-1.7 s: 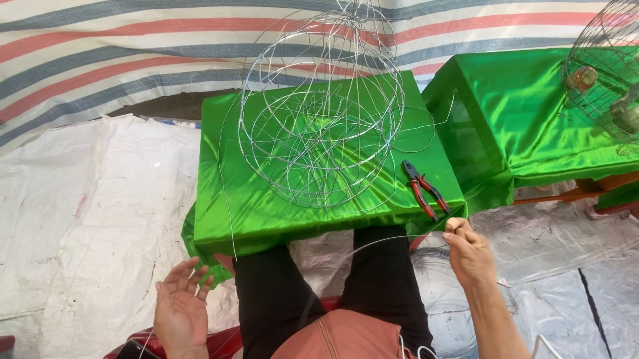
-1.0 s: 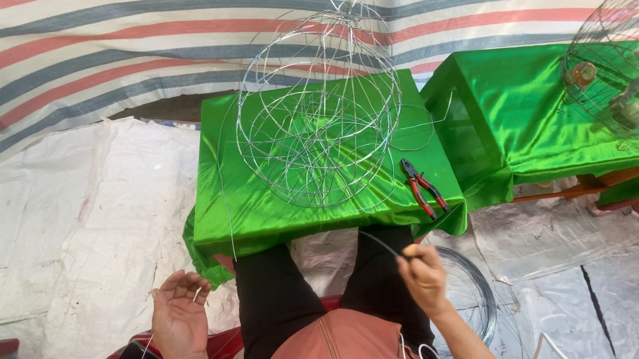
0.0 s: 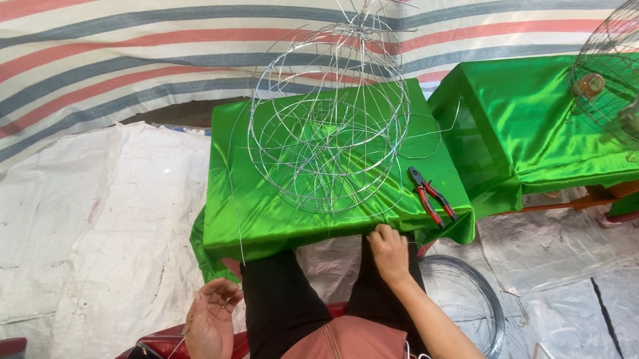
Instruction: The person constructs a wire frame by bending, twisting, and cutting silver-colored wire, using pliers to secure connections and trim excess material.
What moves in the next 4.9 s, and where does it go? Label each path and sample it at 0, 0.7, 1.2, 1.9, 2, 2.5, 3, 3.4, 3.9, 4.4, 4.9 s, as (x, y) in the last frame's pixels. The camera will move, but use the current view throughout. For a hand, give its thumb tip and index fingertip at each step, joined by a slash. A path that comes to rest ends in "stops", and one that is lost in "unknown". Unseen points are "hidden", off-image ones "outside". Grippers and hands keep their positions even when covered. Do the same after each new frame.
silver wire cage frame: (329, 122) (329, 122) (329, 122) (329, 122) (329, 122) (329, 122) (350, 136) (343, 142) (337, 149) stops
long silver wire strand: (319, 251) (325, 284) (310, 317) (338, 304) (341, 302) (318, 288) (317, 282) (316, 281) (301, 279) stops
looped wire piece with bent end: (430, 133) (430, 133) (430, 133) (430, 133) (430, 133) (430, 133) (430, 133) (440, 145) (436, 147) (437, 154) (435, 153)
left hand: (197, 294)/(221, 282) (205, 284)/(228, 274) (354, 310)/(356, 284) (347, 310)/(334, 262) (338, 292)/(351, 279) (312, 281)/(324, 272) (313, 271)/(301, 240) (312, 268)/(299, 239) (311, 264)/(295, 233) stops
right hand: (368, 238)/(376, 239) (403, 253)/(406, 241) (336, 307)/(330, 294) (342, 311)/(335, 297) (352, 307)/(336, 294) (391, 243)/(392, 238) (467, 176)/(471, 165) (433, 157)/(433, 165) (451, 157)/(444, 164) (457, 164)/(448, 169) (423, 111)/(419, 108)

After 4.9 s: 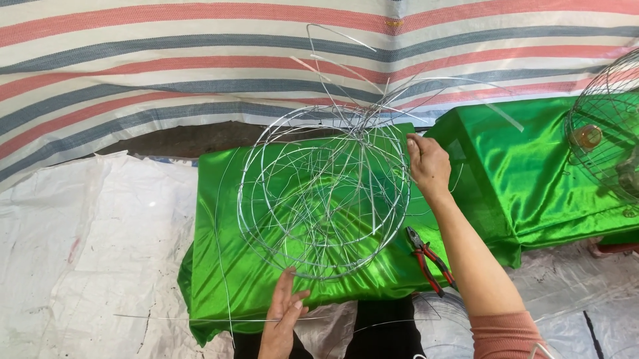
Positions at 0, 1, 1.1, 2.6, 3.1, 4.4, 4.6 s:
silver wire cage frame: (326, 185) (325, 178) (325, 178) (325, 178) (325, 178) (323, 162) (315, 158)
long silver wire strand: (292, 319) (320, 336) (314, 338) (265, 324) (275, 281) (277, 249) (277, 250)
left hand: (299, 303)/(284, 269) (296, 323)/(298, 296) (252, 333)/(264, 307) (181, 253)/(173, 240) (239, 245)/(226, 229) (328, 288)/(317, 262) (332, 289)/(315, 261)
right hand: (412, 141)/(408, 136) (325, 335)/(317, 326) (325, 335)/(318, 327) (311, 327)/(302, 328) (329, 297)/(325, 289) (340, 261)/(340, 262) (337, 258)/(339, 260)

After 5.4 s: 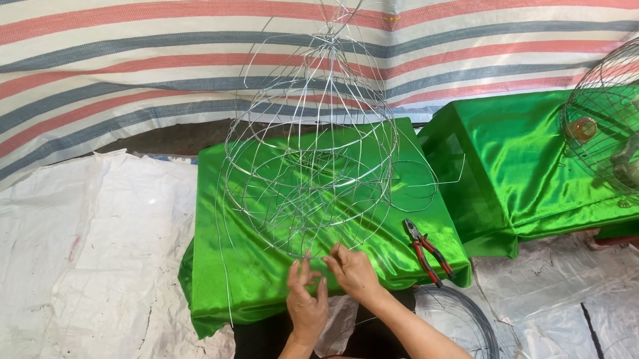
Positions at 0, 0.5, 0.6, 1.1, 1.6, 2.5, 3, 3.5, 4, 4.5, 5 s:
silver wire cage frame: (312, 152) (308, 153) (309, 152) (303, 160) (310, 153) (314, 163) stops
long silver wire strand: (272, 247) (272, 250) (272, 249) (270, 259) (271, 264) (253, 274) stops
left hand: (322, 278)/(298, 262) (326, 273)/(316, 254) (323, 272)/(316, 256) (329, 275)/(320, 256) (332, 286)/(316, 255) (297, 259)/(294, 244) (309, 266)/(303, 246) (318, 253)/(308, 251) (306, 236)/(303, 225) (279, 245)/(272, 234) (306, 254)/(276, 233)
right hand: (325, 258)/(332, 263) (327, 257)/(332, 259) (327, 260)/(331, 253) (327, 261)/(337, 264) (329, 259)/(335, 260) (342, 264)/(346, 262) (339, 260)/(345, 260) (340, 262)/(346, 260) (339, 262)/(347, 261) (345, 258)/(351, 259) (340, 259)/(346, 257)

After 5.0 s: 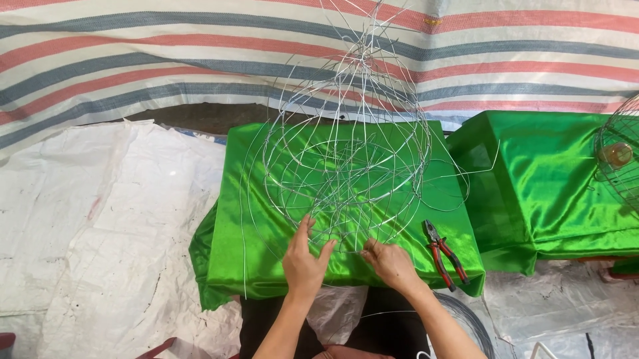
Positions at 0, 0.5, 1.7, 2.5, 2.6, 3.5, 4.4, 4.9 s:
silver wire cage frame: (347, 155) (352, 151) (354, 157) (351, 155) (353, 152) (358, 149) (374, 144) (381, 144)
left hand: (335, 241)/(308, 217) (336, 236)/(328, 223) (339, 237)/(334, 226) (340, 239)/(336, 228) (341, 239)/(338, 227) (338, 248)/(333, 232) (377, 180)/(371, 187) (387, 190)/(380, 184)
right hand: (362, 253)/(368, 252) (371, 252)/(371, 251) (356, 207)/(344, 206) (363, 191)/(354, 184) (371, 190)/(361, 185) (374, 195)/(354, 194) (375, 198)/(375, 207) (385, 191)/(382, 214)

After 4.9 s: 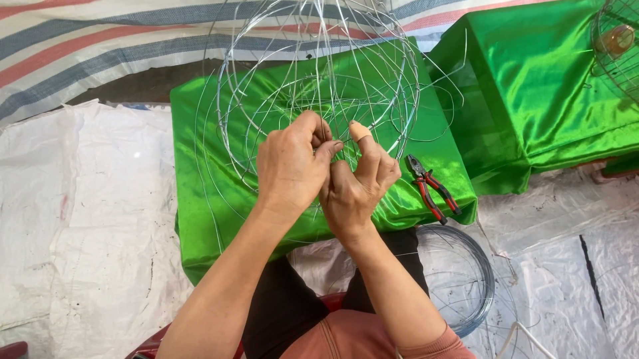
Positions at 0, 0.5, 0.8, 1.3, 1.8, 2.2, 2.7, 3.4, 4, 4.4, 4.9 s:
silver wire cage frame: (318, 90) (315, 92) (316, 90) (313, 87) (308, 84) (308, 83) (307, 86) (303, 91) (312, 89) stops
left hand: (337, 147)/(327, 141) (337, 143)/(328, 144) (329, 129)/(325, 135) (323, 131)/(320, 137) (320, 129)/(317, 137) (322, 129)/(316, 141) (321, 122)/(313, 138) (307, 109)/(298, 148) (292, 193)/(283, 179) (304, 209)/(291, 192) (311, 215)/(303, 205)
right hand: (334, 149)/(336, 176) (330, 157)/(339, 172) (357, 177)/(356, 172) (327, 190)/(333, 172) (304, 180)/(331, 144) (307, 184)/(329, 148) (346, 160)/(344, 136) (314, 154)/(311, 124) (363, 185)/(359, 170) (338, 203)/(333, 197) (344, 193)/(341, 186)

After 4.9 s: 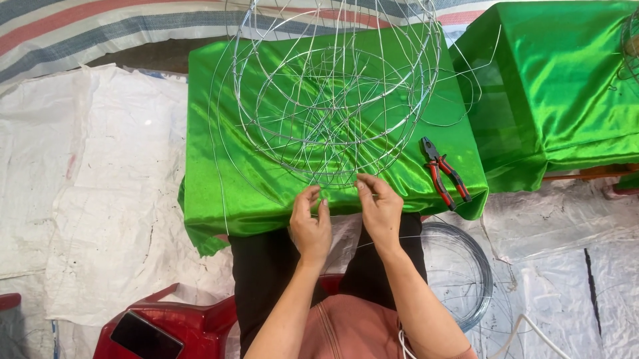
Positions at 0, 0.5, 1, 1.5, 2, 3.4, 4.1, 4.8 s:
left hand: (324, 200)/(318, 189) (334, 205)/(327, 182) (338, 201)/(329, 177) (346, 202)/(341, 178) (345, 203)/(335, 178) (327, 202)/(311, 175) (325, 169)/(312, 155) (335, 179)/(326, 163)
right hand: (360, 181)/(358, 174) (355, 194)/(357, 182) (359, 177)/(357, 180) (354, 174)/(353, 178) (355, 182)/(351, 181) (350, 177)/(359, 175) (346, 176)/(355, 175) (362, 197)/(368, 187)

